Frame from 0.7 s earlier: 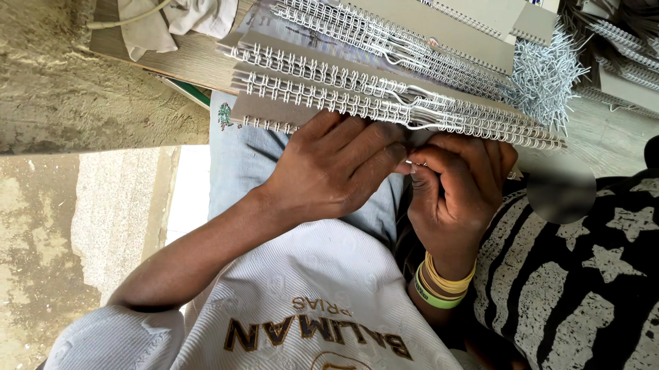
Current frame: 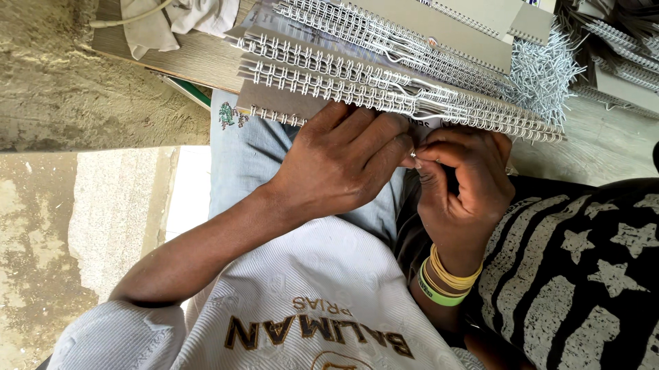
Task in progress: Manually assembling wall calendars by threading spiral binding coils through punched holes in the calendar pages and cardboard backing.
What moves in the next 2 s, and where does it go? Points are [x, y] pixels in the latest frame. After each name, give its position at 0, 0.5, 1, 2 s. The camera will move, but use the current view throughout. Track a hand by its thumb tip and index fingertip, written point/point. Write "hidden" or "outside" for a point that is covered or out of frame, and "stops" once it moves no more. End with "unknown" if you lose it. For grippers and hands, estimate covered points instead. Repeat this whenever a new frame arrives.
wire-bound calendar with grey cardboard backing: [375, 127] [374, 124] [376, 125] [349, 106]
left hand: [412, 141]/[396, 147] [396, 134]/[396, 144] [422, 147]/[424, 163] [399, 145]/[417, 120]
right hand: [421, 142]/[423, 155] [415, 143]/[428, 161] [430, 147]/[438, 155] [490, 139]/[495, 142]

